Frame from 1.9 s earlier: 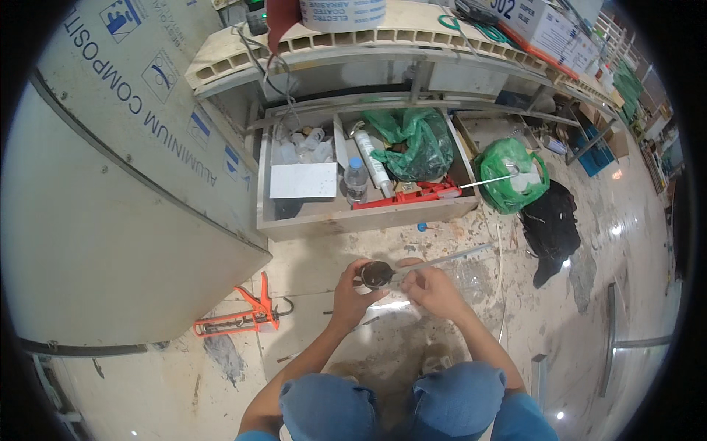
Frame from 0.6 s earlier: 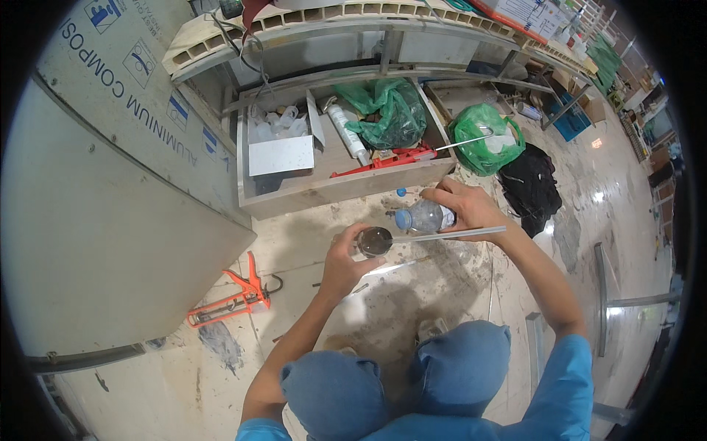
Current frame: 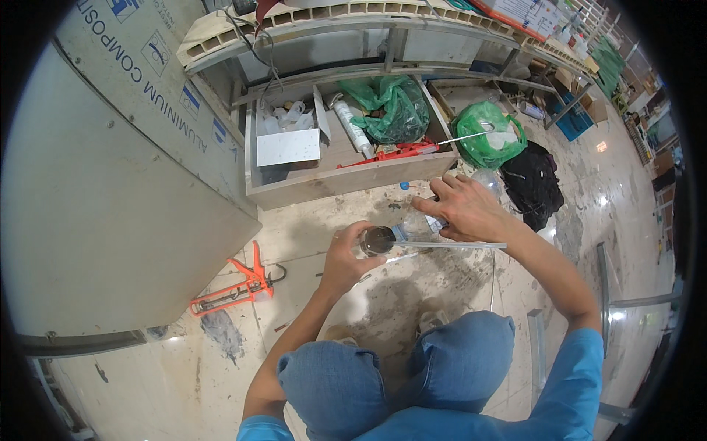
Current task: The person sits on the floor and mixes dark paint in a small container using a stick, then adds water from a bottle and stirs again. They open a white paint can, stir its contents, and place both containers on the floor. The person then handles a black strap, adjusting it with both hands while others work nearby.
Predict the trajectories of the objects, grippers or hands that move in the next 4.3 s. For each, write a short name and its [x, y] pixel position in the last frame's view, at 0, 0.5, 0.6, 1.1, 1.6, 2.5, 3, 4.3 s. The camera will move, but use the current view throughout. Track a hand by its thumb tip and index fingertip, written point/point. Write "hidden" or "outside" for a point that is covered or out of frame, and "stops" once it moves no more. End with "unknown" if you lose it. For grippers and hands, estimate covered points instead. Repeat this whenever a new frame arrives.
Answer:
small cup of dark paint: [377, 240] [378, 241] [378, 242] [378, 241] [376, 239] [324, 243] [339, 233] [365, 225]
clear plastic bottle with blue neck: [444, 209] [450, 201] [450, 201] [451, 195] [449, 191] [353, 129] [340, 142] [340, 142]
long metal stirring stick: [449, 245] [448, 247] [448, 248] [447, 247] [445, 245] [384, 239] [391, 228] [407, 232]
left hand: [384, 261]/[371, 226] [385, 262]/[371, 227] [384, 262]/[371, 227] [384, 262]/[371, 227] [383, 261]/[370, 226] [335, 263]/[316, 236] [348, 250]/[334, 227] [379, 157]/[372, 152]
right hand: [446, 229]/[420, 204] [440, 211]/[420, 200] [438, 208]/[420, 198] [437, 203]/[421, 192] [432, 201]/[420, 192] [343, 140]/[356, 116] [396, 174]/[401, 162] [436, 270]/[446, 280]

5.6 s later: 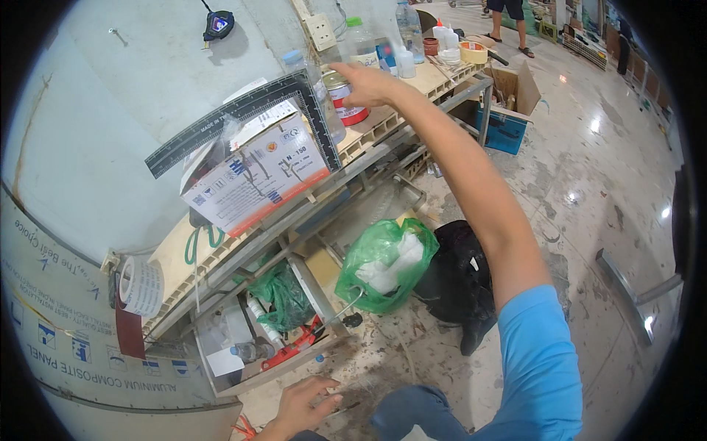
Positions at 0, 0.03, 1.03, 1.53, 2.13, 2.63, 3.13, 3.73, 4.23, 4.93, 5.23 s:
red and white paint can: [348, 100] [347, 99] [363, 101] [383, 107] [387, 229] [306, 370] outside outside [312, 440] outside outside
round metal paint can lid: [337, 79] [336, 78] [351, 78] [372, 82] [378, 216] [298, 371] outside outside outside [317, 439] [340, 428]
left hand: [341, 398]/[335, 385] [339, 396]/[334, 383] [361, 360]/[356, 340] [382, 159]/[350, 128] [382, 250]/[361, 200] [322, 392]/[303, 346] outside/[312, 421] outside/[301, 429] outside/[301, 425] outside/[305, 429] outside/[292, 430]
right hand: [339, 105]/[330, 63] [341, 106]/[330, 64] [371, 103]/[340, 71] [391, 111]/[359, 68] [407, 252]/[375, 188] [315, 387]/[310, 368] outside outside outside [341, 431]/[337, 432] [359, 421]/[357, 425]

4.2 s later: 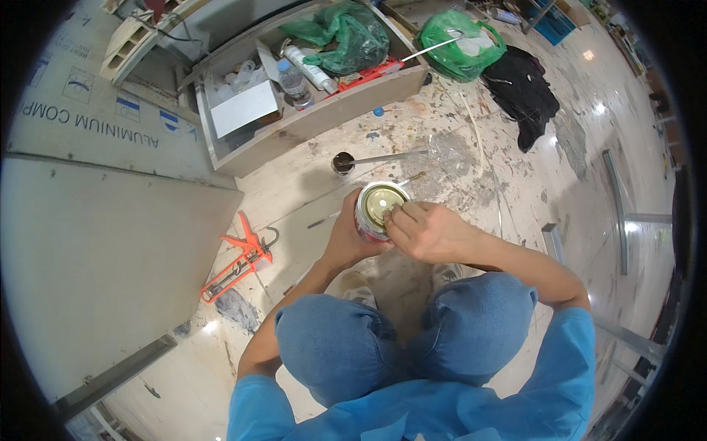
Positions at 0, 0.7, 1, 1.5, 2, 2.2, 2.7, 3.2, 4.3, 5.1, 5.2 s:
red and white paint can: [380, 214] [382, 228] [352, 235] [337, 221] [312, 225] [286, 232] [270, 234] [270, 240] [272, 234] [273, 226] [263, 232]
round metal paint can lid: [386, 206] [416, 189] [398, 211] [397, 219] stops
left hand: [392, 246]/[367, 188] [388, 259]/[363, 202] [362, 262]/[332, 214] [352, 248]/[315, 200] [333, 247]/[291, 211] [310, 251]/[273, 221] [299, 248]/[259, 218] [297, 257]/[260, 227] [328, 213]/[293, 177] [306, 244]/[257, 216] [297, 249]/[244, 220]
right hand: [403, 238]/[402, 225] [442, 182]/[433, 187] [418, 206]/[413, 212] [413, 189]/[410, 182] [389, 187]/[389, 180] [384, 203]/[384, 196] [389, 197]/[382, 191] [392, 190]/[386, 160] unknown

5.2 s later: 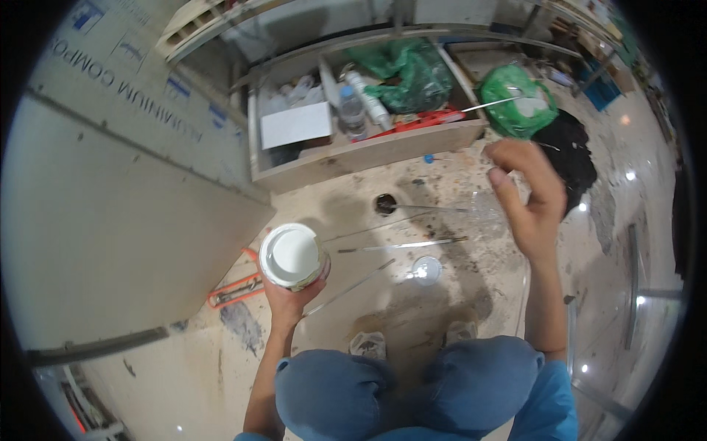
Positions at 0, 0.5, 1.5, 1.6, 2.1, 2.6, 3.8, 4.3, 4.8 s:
red and white paint can: [294, 257] [307, 272] [318, 274] stops
left hand: [324, 282]/[276, 240] [332, 292]/[285, 260] [330, 347]/[315, 330] [334, 346]/[320, 330] [341, 347]/[330, 330] [335, 368]/[327, 351] [328, 396]/[324, 384] [327, 401]/[324, 391] [330, 417]/[328, 410]
right hand: [500, 183]/[504, 149] [507, 315]/[555, 166] [484, 374]/[486, 370] [481, 377]/[483, 373] [470, 391]/[472, 388] outside outside outside outside

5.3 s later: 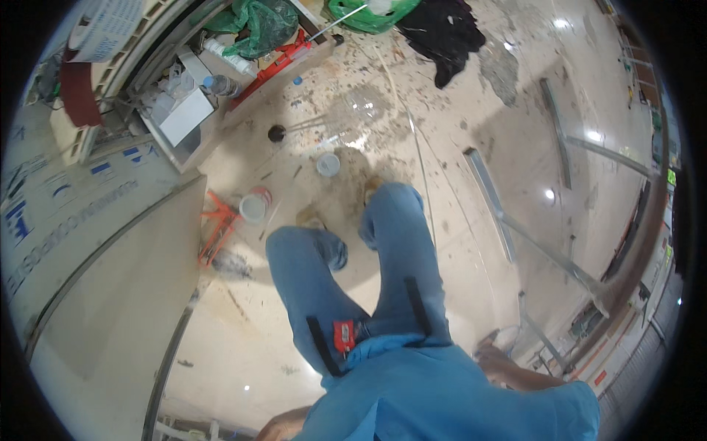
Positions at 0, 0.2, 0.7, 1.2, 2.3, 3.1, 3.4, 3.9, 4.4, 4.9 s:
left hand: [324, 400]/[325, 396] outside outside outside outside outside outside outside outside outside
right hand: [458, 379]/[455, 369] [471, 431]/[467, 418] outside outside outside outside outside outside outside outside

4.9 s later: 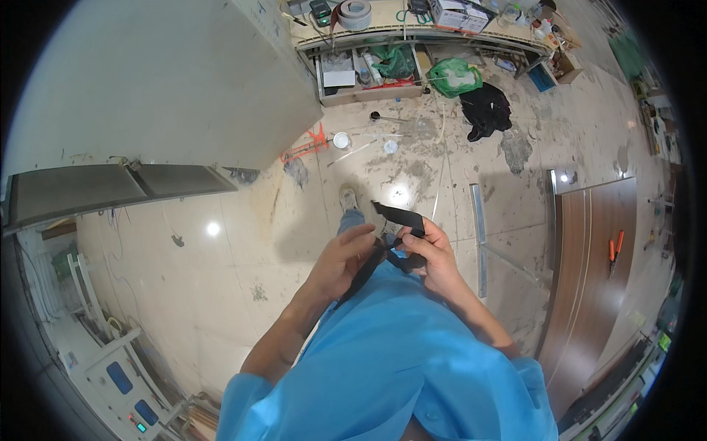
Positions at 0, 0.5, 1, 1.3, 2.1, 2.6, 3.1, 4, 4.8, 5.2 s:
left hand: [367, 236]/[373, 230] [347, 239]/[347, 217] [362, 253]/[352, 226] [359, 237]/[351, 218] [356, 230]/[354, 213] [349, 229]/[351, 216] [359, 228]/[361, 219] [367, 225]/[365, 221] [356, 229]/[358, 218] [364, 225]/[363, 217]
right hand: [406, 237]/[402, 232] [423, 231]/[419, 240] [384, 247]/[380, 236] [374, 245]/[370, 232] [358, 244]/[357, 237] [365, 237]/[362, 227] [365, 234]/[362, 231] [371, 236]/[371, 228] [373, 230]/[370, 221] [368, 229]/[371, 222]

